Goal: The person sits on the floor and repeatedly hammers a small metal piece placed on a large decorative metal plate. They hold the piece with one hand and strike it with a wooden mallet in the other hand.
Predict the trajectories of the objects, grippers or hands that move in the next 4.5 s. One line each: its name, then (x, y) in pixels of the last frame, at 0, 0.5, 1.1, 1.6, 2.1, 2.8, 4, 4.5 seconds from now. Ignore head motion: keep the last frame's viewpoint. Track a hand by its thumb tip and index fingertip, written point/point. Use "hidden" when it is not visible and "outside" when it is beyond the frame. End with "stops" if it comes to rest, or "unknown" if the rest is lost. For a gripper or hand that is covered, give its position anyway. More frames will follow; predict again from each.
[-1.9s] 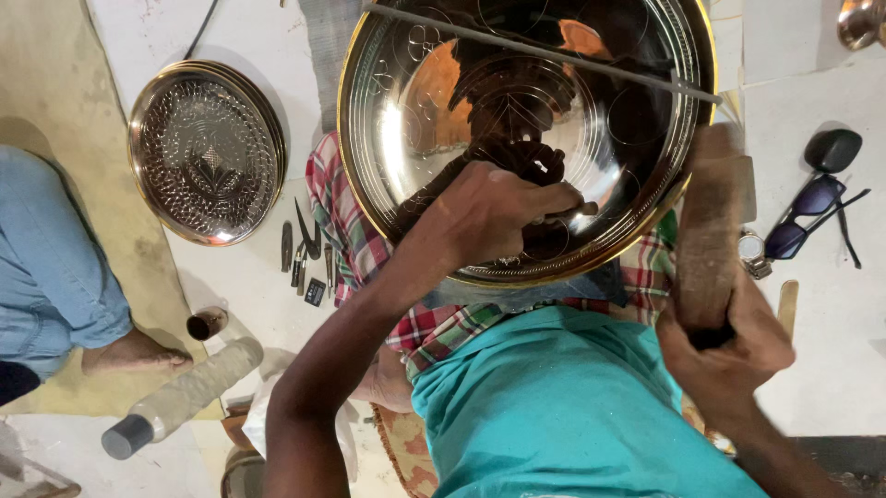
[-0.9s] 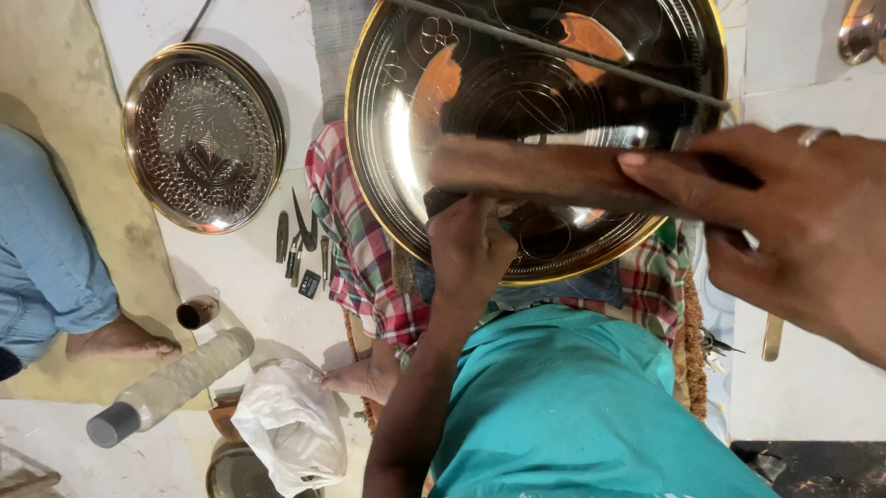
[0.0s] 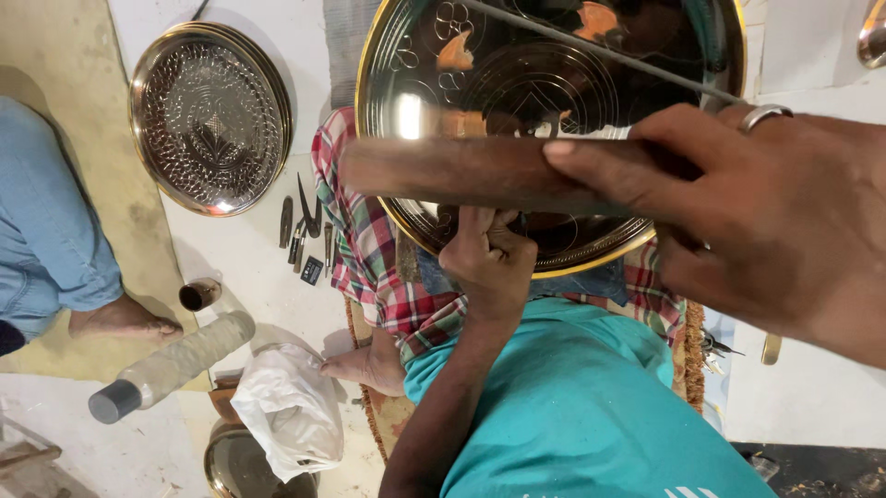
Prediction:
wooden mallet stick: (512, 173) (636, 175) (636, 236) (582, 158) (564, 187) (594, 176) (628, 273) (672, 293)
small metal chisel: hidden (525, 182) (512, 184) (502, 186) (489, 221) (515, 193) (549, 202) (531, 185)
left hand: (503, 229)/(494, 195) (496, 214)/(524, 166) (502, 211)/(554, 174) (487, 221)/(501, 180) (481, 221)/(480, 187) (493, 216)/(512, 167) (497, 205)/(557, 192) (522, 164)/(551, 152)
right hand: (682, 231)/(575, 163) (666, 282)/(686, 194) (676, 304)/(689, 248) (693, 249)/(659, 137) (705, 226)/(592, 153) (692, 265)/(675, 175) (641, 349)/(668, 286) (635, 347)/(679, 307)

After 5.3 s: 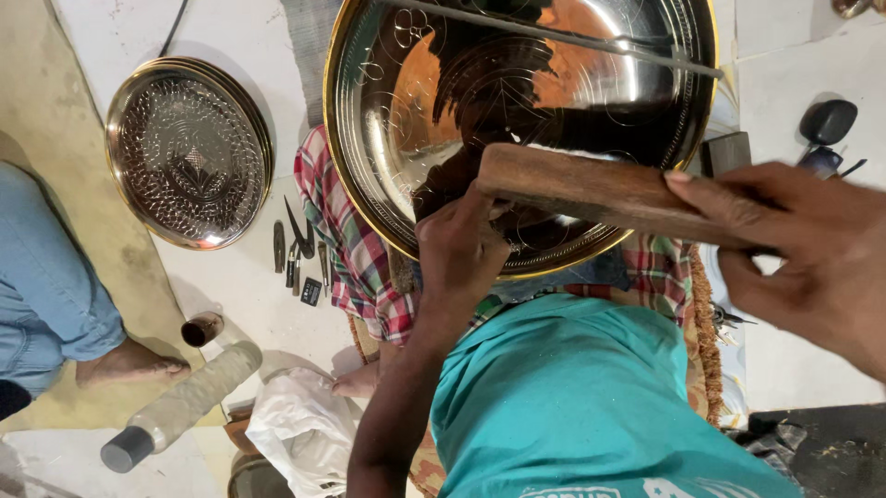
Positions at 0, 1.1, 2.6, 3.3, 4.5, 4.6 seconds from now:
wooden mallet stick: (616, 196) (577, 151) (688, 297) (710, 286) (789, 123) (761, 141)
small metal chisel: hidden (491, 208) (565, 228) (572, 218) (408, 137) (413, 125)
large gold-rimmed metal plate: (521, 97) (521, 97) (521, 97) (521, 97) (534, 79) (537, 76)
left hand: (487, 225)/(497, 172) (486, 212)/(486, 182) (521, 210)/(574, 217) (509, 211)/(581, 206) (419, 143)/(409, 118) (417, 136)/(408, 108)
right hand: (731, 256)/(677, 178) (700, 211)/(648, 113) (670, 335)/(718, 297) (659, 331)/(695, 300) (655, 191)/(693, 186) (640, 200)/(678, 189)

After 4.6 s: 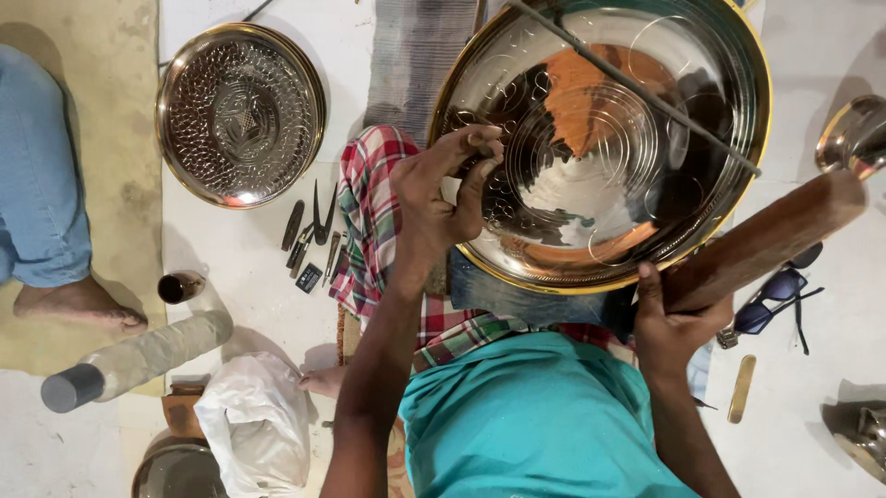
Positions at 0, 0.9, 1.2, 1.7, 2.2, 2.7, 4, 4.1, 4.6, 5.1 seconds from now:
wooden mallet stick: (755, 246) (617, 223) (585, 233) (627, 255) (644, 349) (658, 344) (626, 329) (621, 331) (647, 337) (647, 281)
small metal chisel: (485, 147) (518, 243) (526, 244) (538, 246) (582, 272) (579, 270) (591, 259) (594, 262) (594, 266) (567, 232)
left hand: (484, 157)/(484, 131) (509, 259)/(520, 227) (507, 265)/(514, 236) (519, 261)/(551, 223) (546, 246)/(599, 259) (532, 252)/(592, 258) (542, 230)/(605, 243) (560, 237)/(603, 248) (547, 243)/(606, 250) (516, 248)/(573, 217)
right hand: (643, 271)/(677, 270) (681, 304)/(665, 214) (687, 287)/(606, 212) (717, 342)/(686, 261) (624, 403)/(665, 361) (640, 386)/(671, 349) (606, 380)/(650, 338) (605, 381)/(648, 343) (628, 379)/(678, 343) (668, 356)/(694, 287)

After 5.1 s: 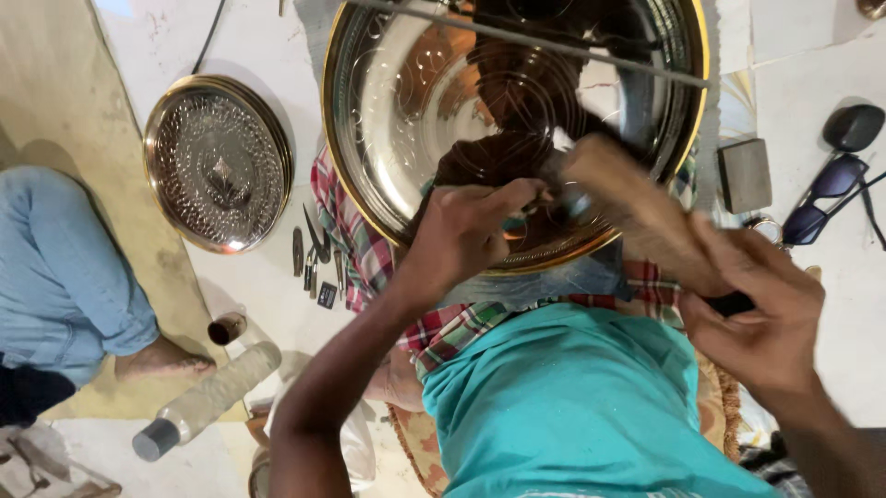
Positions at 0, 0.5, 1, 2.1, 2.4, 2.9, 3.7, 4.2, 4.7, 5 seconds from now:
wooden mallet stick: (651, 221) (607, 191) (615, 179) (538, 155) (581, 184) (671, 269) (647, 287) (637, 275) (638, 225) (620, 169)
small metal chisel: (540, 196) (503, 211) (464, 230) (489, 217) (505, 223) (563, 228) (565, 217) (563, 222) (536, 213) (507, 211)
left hand: (495, 225)/(538, 181) (496, 236)/(506, 184) (462, 230)/(466, 224) (483, 244)/(492, 213) (491, 240)/(503, 198) (511, 237)/(569, 217) (513, 216)/(576, 212) (508, 226)/(579, 210) (497, 244)/(533, 200) (494, 252)/(500, 202)
right hand: (692, 298)/(704, 217) (709, 255)/(648, 174) (669, 258)/(639, 154) (666, 212)/(577, 129) (683, 218)/(626, 148) (673, 337)/(694, 271) (652, 343)/(677, 285) (657, 337)/(675, 281) (680, 295)/(679, 220) (675, 249)/(646, 142)

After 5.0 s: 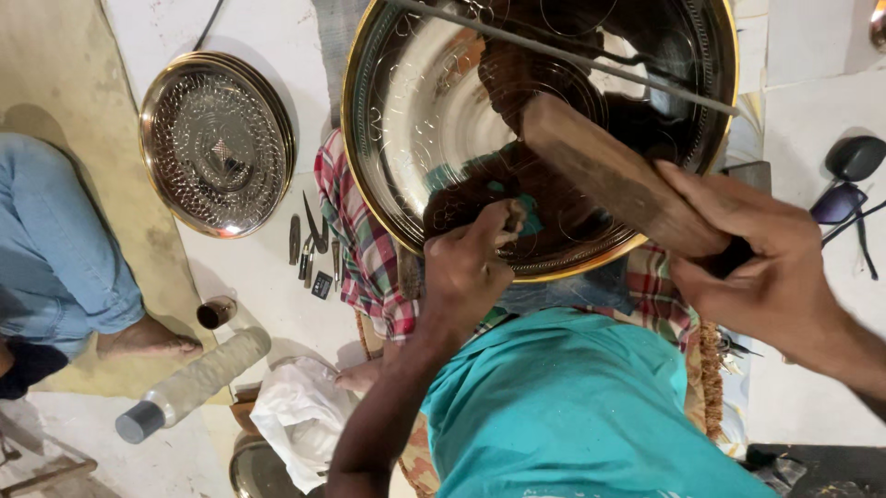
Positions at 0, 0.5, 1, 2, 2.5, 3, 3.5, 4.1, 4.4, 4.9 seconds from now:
wooden mallet stick: (630, 184) (536, 178) (575, 173) (569, 193) (642, 179) (693, 283) (667, 305) (664, 289) (725, 244) (693, 282)
small metal chisel: (512, 216) (479, 232) (475, 227) (507, 235) (538, 209) (573, 231) (583, 229) (583, 227) (563, 213) (543, 196)
left hand: (496, 256)/(507, 206) (494, 258)/(479, 219) (491, 237)/(486, 210) (500, 245)/(509, 218) (511, 242)/(536, 200) (540, 234)/(586, 220) (536, 215)/(592, 219) (523, 221)/(591, 219) (514, 235)/(576, 202) (526, 215)/(549, 194)
right hand: (677, 267)/(660, 160) (680, 212)/(563, 151) (716, 222)/(623, 147) (676, 238)/(585, 149) (711, 255)/(692, 162) (677, 334)/(722, 278) (646, 356)/(690, 311) (656, 350)/(685, 300) (683, 304)/(731, 247) (647, 336)/(679, 292)

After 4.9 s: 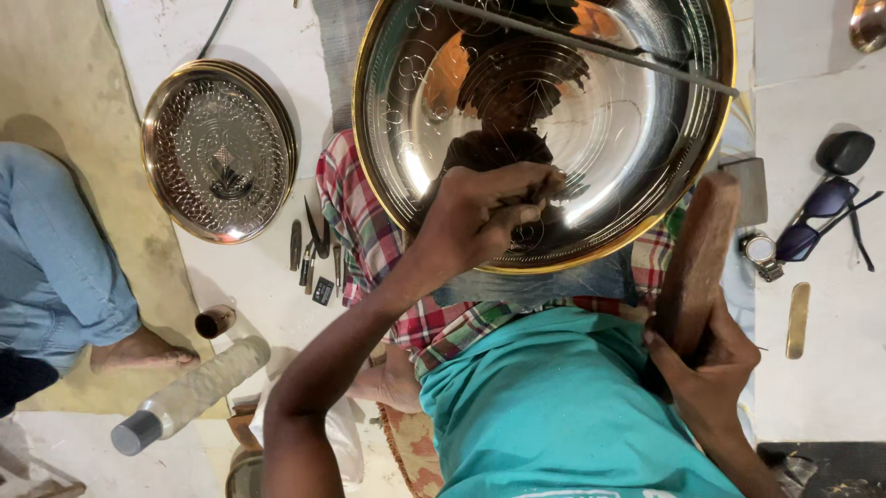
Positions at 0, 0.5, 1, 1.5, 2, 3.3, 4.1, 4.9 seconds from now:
wooden mallet stick: (695, 277) (645, 285) (642, 277) (636, 192) (557, 147) (503, 155) (749, 246) (666, 237)
small metal chisel: (545, 191) (569, 224) (569, 228) (526, 202) (493, 224) (497, 213) (561, 186) (580, 209)
left hand: (529, 211)/(552, 189) (522, 208)/(588, 212) (523, 220)/(581, 216) (500, 235)/(524, 196) (489, 238)/(489, 203) (499, 233)/(498, 216) (516, 206)/(567, 175) (526, 199)/(584, 198)
right hand: (652, 332)/(681, 287) (639, 342)/(675, 292) (647, 335)/(676, 281) (694, 269)/(685, 188) (673, 214)/(588, 121) (623, 208)/(518, 117) (670, 317)/(708, 262) (622, 307)/(668, 260)

